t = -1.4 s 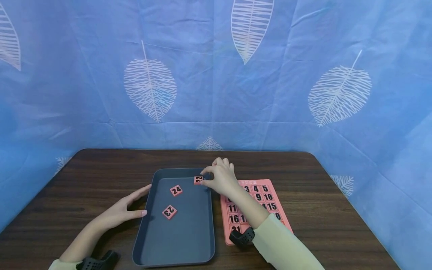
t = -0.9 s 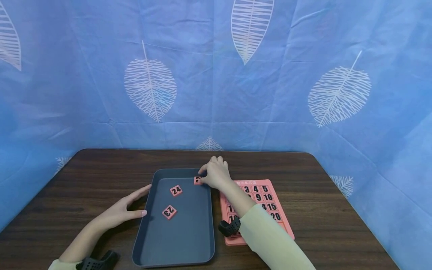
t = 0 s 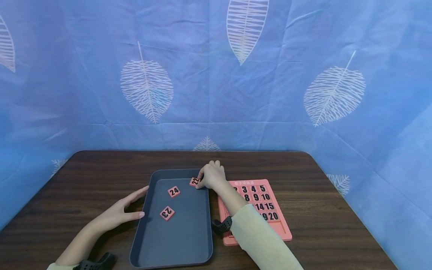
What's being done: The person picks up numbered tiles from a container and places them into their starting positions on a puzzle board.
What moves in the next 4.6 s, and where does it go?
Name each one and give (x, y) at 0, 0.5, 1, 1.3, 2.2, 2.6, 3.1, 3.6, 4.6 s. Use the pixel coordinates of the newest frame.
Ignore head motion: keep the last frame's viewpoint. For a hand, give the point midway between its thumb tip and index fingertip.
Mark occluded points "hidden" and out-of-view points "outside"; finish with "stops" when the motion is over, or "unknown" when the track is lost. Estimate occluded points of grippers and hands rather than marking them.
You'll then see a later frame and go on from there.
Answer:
pink number tile 22: (195, 182) (194, 179) (200, 176) (207, 177) (228, 196) (239, 212) (247, 227) (245, 229) (243, 229)
right hand: (202, 185) (201, 183) (207, 182) (212, 183) (234, 204) (246, 219) (256, 234) (252, 235) (234, 214)

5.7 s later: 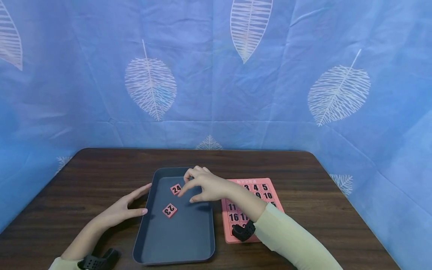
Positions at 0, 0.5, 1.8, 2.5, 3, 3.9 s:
pink number tile 23: (169, 210) (169, 210) (170, 213) (171, 214) (173, 212) (202, 200)
right hand: (190, 200) (182, 200) (174, 210) (179, 213) (182, 212) (210, 203)

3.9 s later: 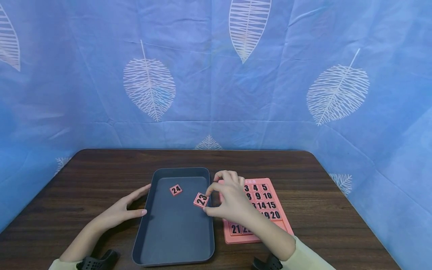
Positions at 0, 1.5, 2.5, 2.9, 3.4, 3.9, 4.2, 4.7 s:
pink number tile 23: (201, 200) (259, 223) (258, 227) stops
right hand: (210, 204) (265, 228) (267, 232) (254, 221) (226, 208) (199, 195) (189, 188) (182, 189)

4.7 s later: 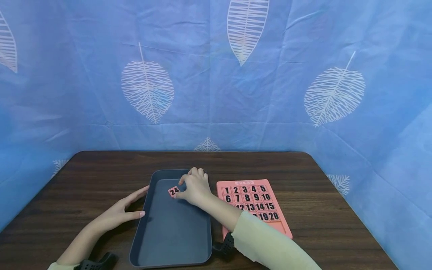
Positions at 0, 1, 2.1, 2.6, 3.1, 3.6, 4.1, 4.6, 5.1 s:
pink number tile 24: (174, 191) (174, 190) (173, 190) (173, 188) (181, 188) (205, 194) (234, 203) (255, 217) (266, 225)
right hand: (181, 191) (180, 194) (179, 192) (179, 191) (188, 191) (212, 198) (240, 207) (260, 221) (271, 228)

